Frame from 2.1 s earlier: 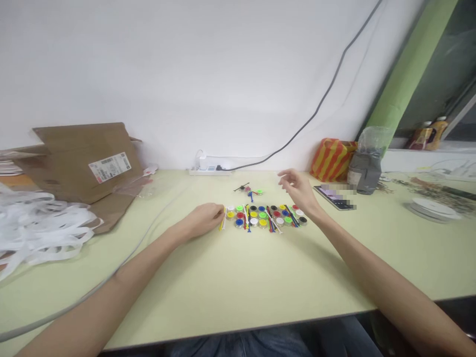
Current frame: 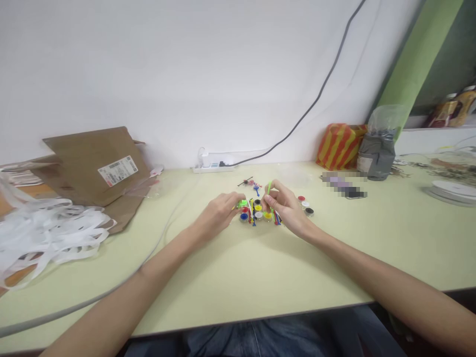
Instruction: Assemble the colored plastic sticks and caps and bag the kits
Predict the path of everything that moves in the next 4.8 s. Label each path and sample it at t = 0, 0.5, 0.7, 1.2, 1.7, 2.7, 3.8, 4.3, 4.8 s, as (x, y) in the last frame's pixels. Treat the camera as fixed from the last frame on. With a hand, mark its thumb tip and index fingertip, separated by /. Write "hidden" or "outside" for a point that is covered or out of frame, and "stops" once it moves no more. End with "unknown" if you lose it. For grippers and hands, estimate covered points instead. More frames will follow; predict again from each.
green plastic cap: (240, 205) (232, 199) (237, 206) (234, 211) (234, 215) stops
green plastic stick: (269, 188) (268, 189) (266, 190) (265, 192) (263, 192) (257, 207) hidden (221, 211) (223, 215)
left hand: (243, 209)/(246, 204) (235, 204)/(236, 202) (239, 210)/(239, 207) (238, 213)/(241, 212) (236, 218)/(236, 217) (242, 211)/(238, 215) (215, 205)/(211, 213) (222, 205)/(216, 211) (227, 207)/(220, 215)
right hand: (264, 194)/(268, 198) (263, 196)/(269, 200) (263, 197)/(268, 201) (262, 198)/(268, 202) (261, 199)/(267, 203) (257, 201)/(262, 205) (261, 198)/(258, 194) (262, 197)/(260, 197) (262, 197)/(260, 200)

